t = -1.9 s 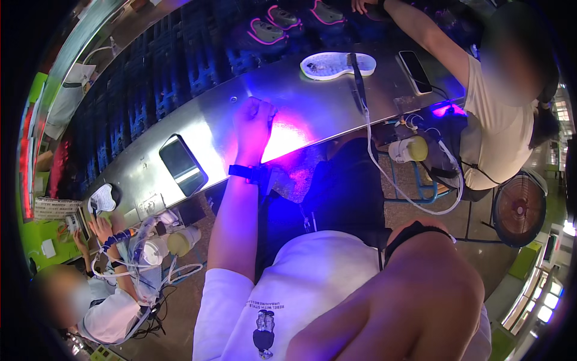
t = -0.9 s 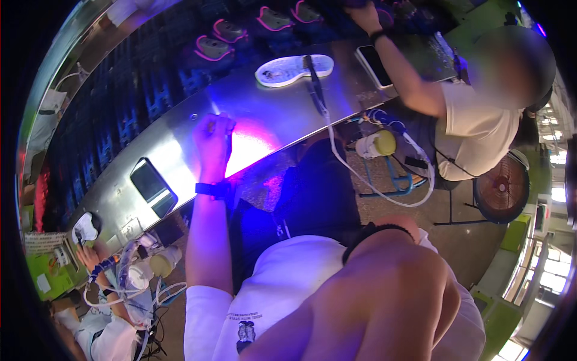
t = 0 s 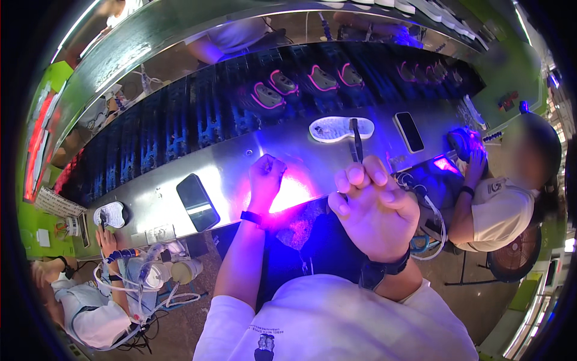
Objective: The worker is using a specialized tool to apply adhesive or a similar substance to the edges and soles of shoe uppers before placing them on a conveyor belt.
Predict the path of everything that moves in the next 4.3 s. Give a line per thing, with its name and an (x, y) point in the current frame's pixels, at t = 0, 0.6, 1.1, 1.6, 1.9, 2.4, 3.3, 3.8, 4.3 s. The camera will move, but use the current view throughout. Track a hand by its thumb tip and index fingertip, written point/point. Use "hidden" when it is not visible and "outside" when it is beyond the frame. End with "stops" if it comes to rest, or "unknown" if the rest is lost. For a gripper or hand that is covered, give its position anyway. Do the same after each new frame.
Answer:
black glue brush with hose: (357, 140) (357, 140) (357, 140) (357, 140) (364, 136) (363, 136) (371, 135) (359, 159) (331, 182)
gray shoe upper with pink trim: (283, 84) (283, 84) (283, 84) (283, 84) (283, 84) (283, 84) (269, 87) (301, 128) (290, 211)
left hand: (278, 160)/(280, 166) (280, 159)/(279, 166) (284, 160)/(283, 165) (271, 145)/(266, 144) (239, 87)/(228, 84) (240, 80)/(233, 89) (257, 77)/(249, 80) (289, 153)/(269, 129) (318, 241)/(298, 212)
right hand: (388, 199)/(381, 182) (397, 212)/(392, 189) (385, 206)/(390, 185) (369, 164)/(376, 148) (360, 156)/(362, 144) (362, 164)/(363, 146) (370, 157)/(368, 142) (360, 176)/(358, 162) (341, 192)/(338, 177)

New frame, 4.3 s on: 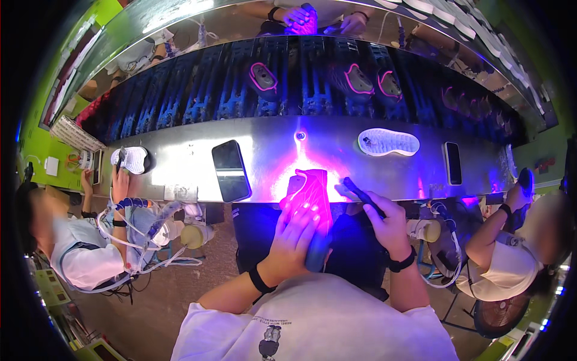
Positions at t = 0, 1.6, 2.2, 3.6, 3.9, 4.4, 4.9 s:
black glue brush with hose: (361, 195) (378, 244) (402, 253) (413, 184) (422, 197) (407, 194) (410, 224)
gray shoe upper with pink trim: (309, 212) (324, 216) (349, 210) (350, 202) (356, 207) (362, 212) (355, 208)
left hand: (327, 250)/(318, 216) (336, 250)/(340, 220) (367, 228)/(366, 191) (346, 237)/(346, 178) (356, 248)/(359, 187) (362, 217)/(353, 193) (355, 207)/(347, 186)
right hand: (367, 206)/(368, 190) (372, 252)/(369, 236) (386, 264)/(385, 247) (398, 199)/(399, 174) (403, 206)/(405, 183) (391, 212)/(391, 196) (400, 236)/(398, 220)

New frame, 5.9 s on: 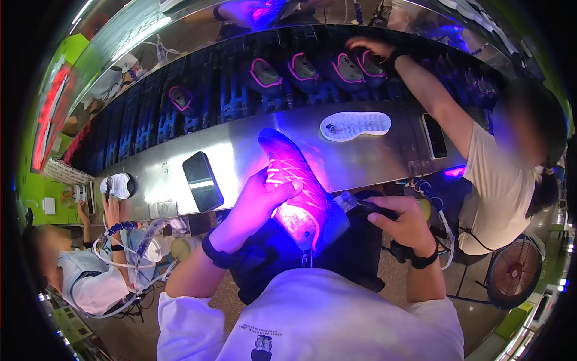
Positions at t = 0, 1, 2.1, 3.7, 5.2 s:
black glue brush with hose: (365, 206) (369, 210) (373, 177) (385, 203) (406, 163)
gray shoe upper with pink trim: (299, 191) (272, 207) (306, 196) (310, 216) (181, 100)
left hand: (297, 185)/(295, 170) (268, 183)/(280, 175) (280, 188)/(314, 196) (280, 185)/(302, 180) (196, 82)/(190, 80)
right hand: (370, 216)/(367, 199) (375, 225)/(370, 203) (386, 190)/(378, 167) (403, 218)/(403, 195) (402, 180)/(403, 167)

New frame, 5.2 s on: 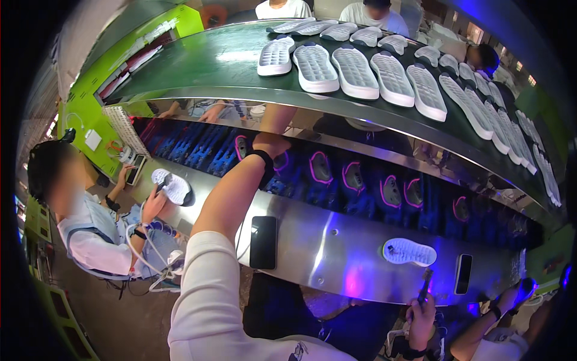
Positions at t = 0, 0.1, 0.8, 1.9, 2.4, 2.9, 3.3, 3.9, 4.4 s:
black glue brush with hose: (424, 289) (424, 288) (419, 283) (390, 299) (372, 291) (373, 314) (377, 331) (390, 344) (419, 327)
gray shoe upper with pink trim: (352, 178) (352, 178) (352, 178) (342, 300) (335, 304) (337, 305) (346, 307) (366, 308) (388, 292)
left hand: (286, 145)/(280, 138) (282, 143)/(278, 136) (325, 150)/(325, 137) (346, 317)/(345, 283) (330, 332)/(339, 316) (329, 331)/(343, 316) (339, 331)/(356, 310) (371, 326)/(383, 296) (400, 314)/(403, 274)
right hand: (415, 302)/(420, 291) (415, 302)/(420, 292) (411, 295)/(415, 284) (387, 311)/(393, 294) (373, 300)/(376, 285) (370, 321)/(371, 306) (374, 341)/(374, 325) (383, 352)/(385, 337) (413, 336)/(421, 320)

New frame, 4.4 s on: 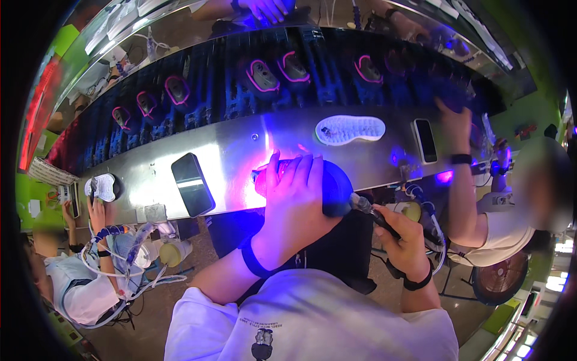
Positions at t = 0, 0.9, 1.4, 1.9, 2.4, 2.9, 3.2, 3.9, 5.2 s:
black glue brush with hose: (377, 216) (351, 171) (362, 185) (360, 192) (379, 218) (389, 200) (395, 188) (383, 183) (396, 158)
gray shoe upper with pink trim: (305, 185) (301, 192) (314, 204) (328, 200) (315, 195) (328, 194) (339, 198) (333, 192) (208, 89)
left hand: (343, 207)/(317, 156) (308, 231)/(296, 163) (326, 242)/(315, 177) (332, 209)/(318, 184) (316, 196)/(299, 168) (312, 179)/(316, 175) (313, 180)/(329, 183) (308, 189)/(346, 199) (218, 82)/(213, 76)
right hand: (376, 230)/(375, 206) (358, 184)/(348, 158) (367, 198)/(357, 176) (358, 204)/(353, 185) (384, 234)/(375, 216) (394, 212)/(389, 191) (402, 198)/(398, 177) (382, 190)/(376, 171) (394, 173)/(394, 162)

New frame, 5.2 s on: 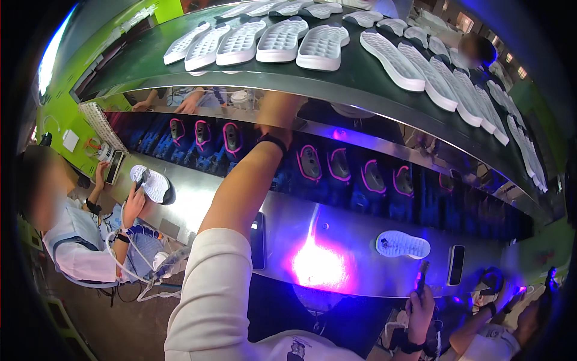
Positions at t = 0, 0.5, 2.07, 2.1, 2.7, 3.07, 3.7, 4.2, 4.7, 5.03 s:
black glue brush with hose: (421, 280) (414, 272) (371, 288) (371, 289) (372, 319) (382, 327) (401, 336) (422, 309) (415, 290) (423, 294)
gray shoe upper with pink trim: (339, 165) (339, 165) (336, 306) (336, 307) (340, 307) (349, 308) (379, 305) (389, 281) (378, 274) (386, 302)
left hand: (283, 141)/(280, 132) (311, 138)/(305, 126) (329, 335)/(343, 319) (329, 335)/(343, 319) (333, 333)/(349, 319) (347, 331)/(362, 311) (388, 317)/(396, 289) (399, 300)/(405, 262) (360, 296)/(375, 253) (373, 335)/(385, 286)
right hand: (412, 294)/(417, 283) (406, 287)/(410, 277) (371, 297)/(374, 283) (371, 299)/(373, 285) (370, 327)/(369, 311) (377, 335)/(377, 319) (392, 346)/(397, 328) (419, 319)/(425, 302) (410, 299)/(410, 284) (421, 305)/(424, 286)

